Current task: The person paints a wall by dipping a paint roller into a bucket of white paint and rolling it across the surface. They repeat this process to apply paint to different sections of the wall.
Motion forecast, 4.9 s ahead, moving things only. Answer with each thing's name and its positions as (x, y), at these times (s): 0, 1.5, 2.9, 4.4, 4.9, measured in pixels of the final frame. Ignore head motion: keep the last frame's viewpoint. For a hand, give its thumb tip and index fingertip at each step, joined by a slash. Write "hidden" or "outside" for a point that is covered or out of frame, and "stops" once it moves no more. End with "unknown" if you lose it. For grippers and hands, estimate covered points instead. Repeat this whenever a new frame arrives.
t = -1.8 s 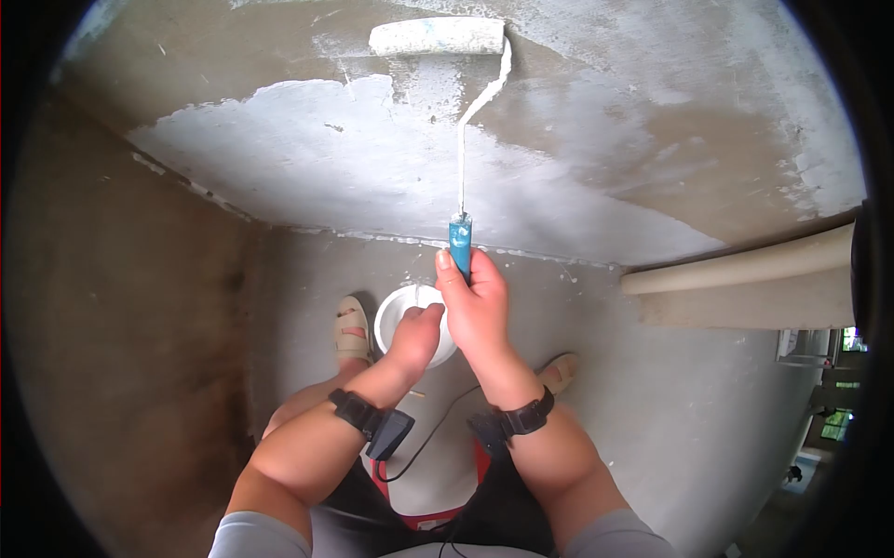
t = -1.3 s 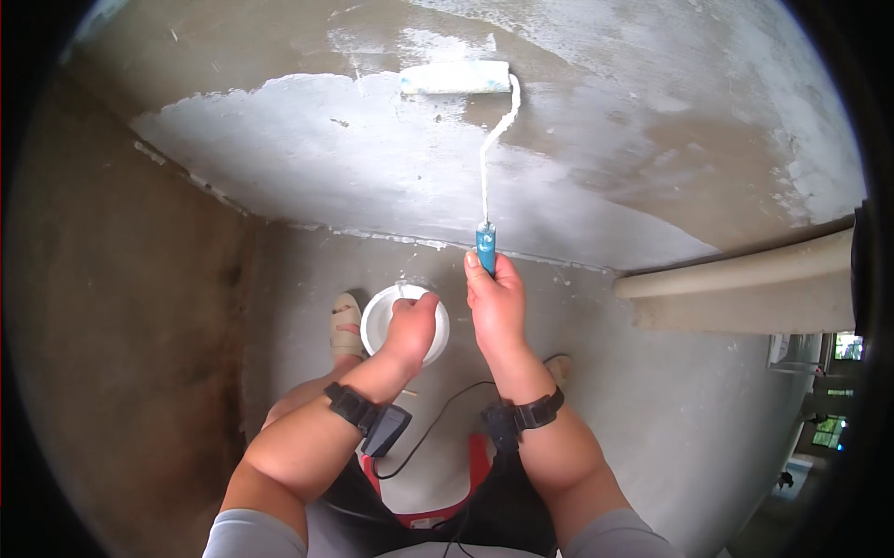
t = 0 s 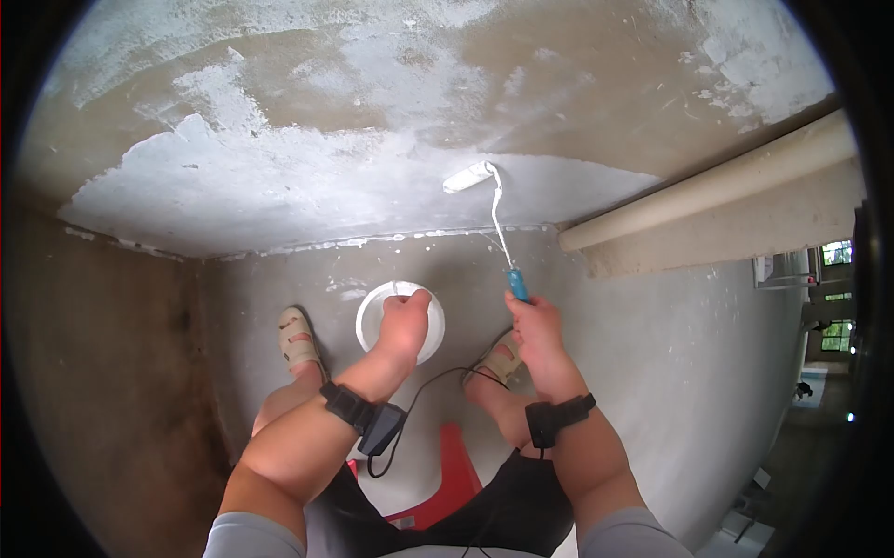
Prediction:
paint roller with blue handle: (494, 213) (467, 222) (465, 210) (483, 170) (417, 169)
white paint bucket: (400, 322) (357, 321) (382, 330) (380, 319) (364, 330)
left hand: (421, 295)/(420, 306) (390, 298)/(387, 309) (420, 308)/(413, 316) (412, 298)/(412, 309) (386, 294)/(407, 307)
right hand: (508, 291)/(517, 302) (438, 320)/(454, 332) (447, 312)/(462, 327) (435, 274)/(437, 296) (381, 278)/(385, 297)

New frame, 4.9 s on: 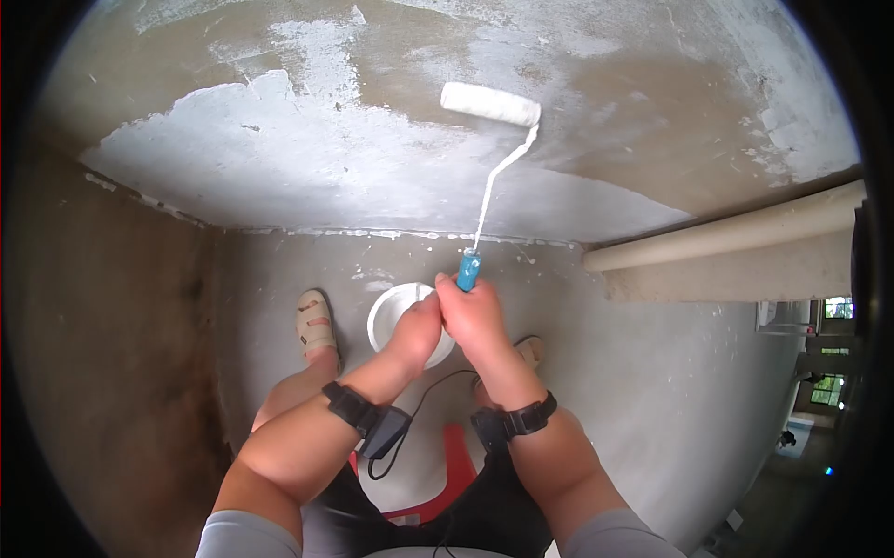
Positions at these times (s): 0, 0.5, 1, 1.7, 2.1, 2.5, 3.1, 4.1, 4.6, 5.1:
paint roller with blue handle: (492, 174) (474, 198) (479, 134) (392, 114) (397, 119) (425, 149) (454, 195) (428, 127) (485, 219) (462, 123)
white paint bucket: (411, 325) (406, 319) (426, 312) (395, 310) (386, 314) (398, 317) (405, 309) (370, 310) (385, 315) (378, 310)
left hand: (441, 292)/(455, 307) (432, 279)/(447, 304) (445, 274)/(466, 291) (438, 285)/(448, 285) (426, 284)/(438, 287) (411, 281)/(424, 302) (420, 276)/(434, 296) (379, 276)/(397, 292) (399, 276)/(414, 295) (387, 273)/(405, 290)
right hand: (441, 276)/(441, 295) (446, 289)/(447, 307) (456, 255)/(460, 255) (395, 236)/(399, 238) (392, 236)/(395, 240) (432, 259)/(433, 262) (452, 287)/(453, 297) (405, 248)/(406, 255) (481, 300)/(486, 315) (420, 251)/(421, 270)

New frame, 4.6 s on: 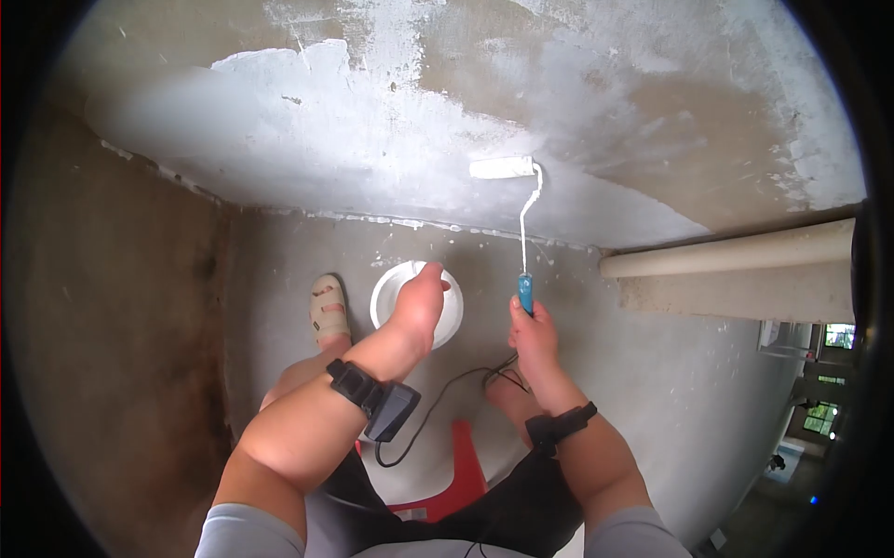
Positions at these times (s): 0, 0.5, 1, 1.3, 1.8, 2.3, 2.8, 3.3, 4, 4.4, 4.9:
paint roller with blue handle: (522, 216) (522, 120) (516, 129) (521, 186) (520, 204) (552, 92) (549, 134) (561, 216) (601, 99) (592, 138) (556, 217)
white paint bucket: (416, 306) (409, 301) (402, 302) (414, 304) (447, 305) (408, 295) (422, 302) (451, 306) (433, 311) (421, 308) (459, 314)
left hand: (435, 268)/(447, 288) (422, 263)/(438, 282) (413, 264)/(427, 284) (432, 267)/(444, 286) (453, 266)/(461, 286) (434, 262)/(455, 272) (432, 267)/(440, 287) (472, 272)/(476, 291) (457, 267)/(470, 282) (438, 272)/(443, 292) (474, 277)/(477, 297)
right hand: (513, 297)/(516, 312) (470, 243)/(468, 263) (470, 242)/(470, 260) (507, 278)/(506, 298) (503, 287)/(504, 302) (461, 225)/(452, 240) (507, 243)/(511, 263) (550, 293)/(549, 309) (512, 226)/(500, 249) (521, 237)/(515, 264) (539, 291)/(535, 312)

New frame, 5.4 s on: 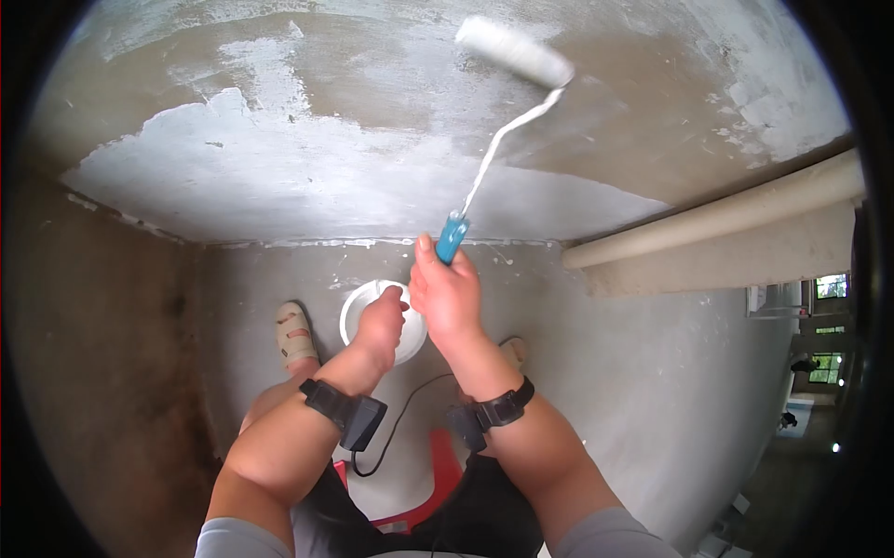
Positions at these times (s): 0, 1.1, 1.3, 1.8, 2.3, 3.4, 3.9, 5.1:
paint roller with blue handle: (499, 135) (497, 252) (508, 251) (508, 235) (516, 220) (528, 168) (488, 215) (453, 328)
white paint bucket: (383, 322) (396, 327) (397, 329) (426, 320) (431, 328) (396, 329) (407, 319) (430, 314)
left hand: (395, 288)/(408, 306) (420, 291)/(427, 307) (420, 292)/(425, 307) (450, 296)/(450, 311) (456, 295)/(457, 312) (420, 299)/(424, 315) (419, 299)/(423, 303) (424, 297)/(423, 299)
right hand: (425, 239)/(429, 269) (486, 306)/(496, 326) (490, 301)/(496, 323) (491, 317)/(497, 334) (495, 303)/(500, 322) (446, 249)/(444, 273) (469, 317)/(473, 337) (476, 366)/(487, 382)

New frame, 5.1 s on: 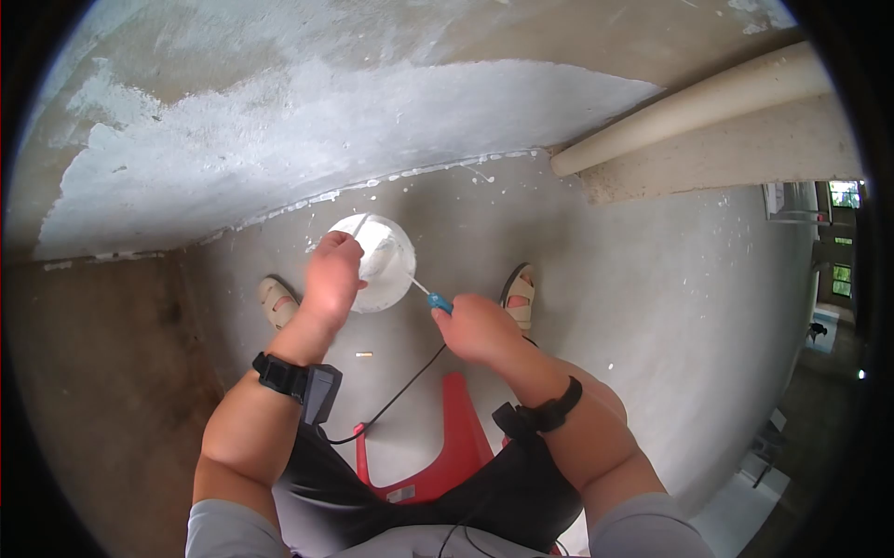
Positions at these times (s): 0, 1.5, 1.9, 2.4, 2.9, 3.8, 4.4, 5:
paint roller with blue handle: (405, 272) (413, 277) (405, 266) (408, 272) (416, 272) (419, 273) (408, 250) (410, 237)
white paint bucket: (369, 262) (386, 260) (384, 258) (382, 256) (388, 254) (394, 255) (385, 247) (369, 241)
left hand: (355, 245)/(360, 246) (376, 247)/(381, 250) (379, 249)/(384, 249) (375, 242)/(380, 247) (376, 240)/(380, 246) (386, 238)/(390, 245) (361, 230)/(359, 241) (345, 225)/(339, 237)
right hand: (439, 311)/(459, 327) (444, 301)/(465, 325) (434, 296)/(455, 320) (442, 301)/(461, 325) (448, 300)/(467, 324) (448, 298)/(465, 321) (455, 298)/(470, 308) (463, 292)/(477, 291)

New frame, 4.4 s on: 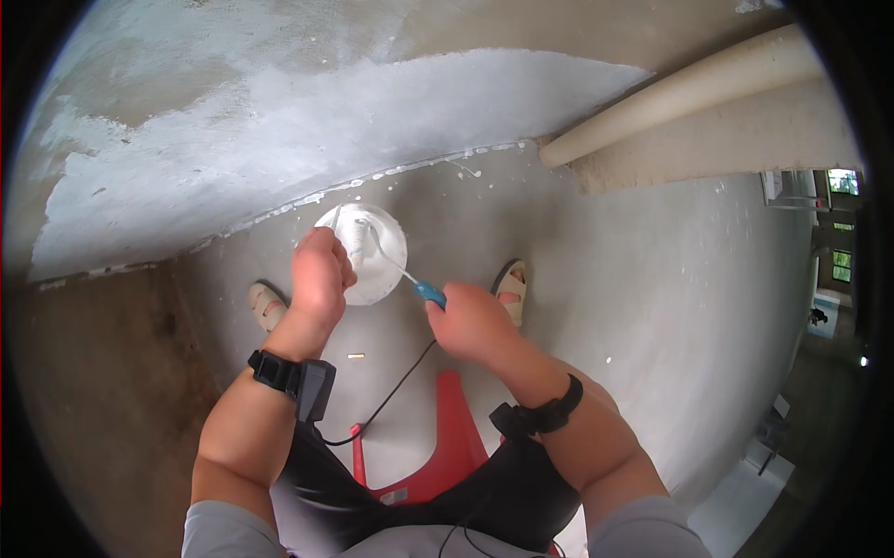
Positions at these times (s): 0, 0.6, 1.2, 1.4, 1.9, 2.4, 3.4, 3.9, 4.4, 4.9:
paint roller with blue handle: (384, 255) (384, 242) (373, 240) (365, 247) (374, 232) (359, 242) (346, 247) (362, 229) (351, 241) (349, 241)
white paint bucket: (358, 254) (341, 249) (343, 245) (333, 248) (338, 239) (326, 246) (317, 245) (308, 237) (315, 240) (308, 244)
left hand: (333, 237)/(331, 249) (317, 233)/(310, 246) (317, 230)/(307, 249) (304, 227)/(297, 244) (310, 228)/(300, 247) (287, 222)/(283, 245) (280, 220)/(275, 241) (275, 223)/(268, 248) (284, 221)/(280, 245) (274, 221)/(272, 241)
right hand: (434, 303)/(450, 312) (441, 296)/(456, 295) (432, 292)/(446, 288) (428, 298)/(443, 293) (432, 286)/(446, 279) (425, 290)/(438, 283) (414, 294)/(429, 288) (417, 285)/(433, 278) (412, 289)/(427, 283) (410, 292)/(425, 288)

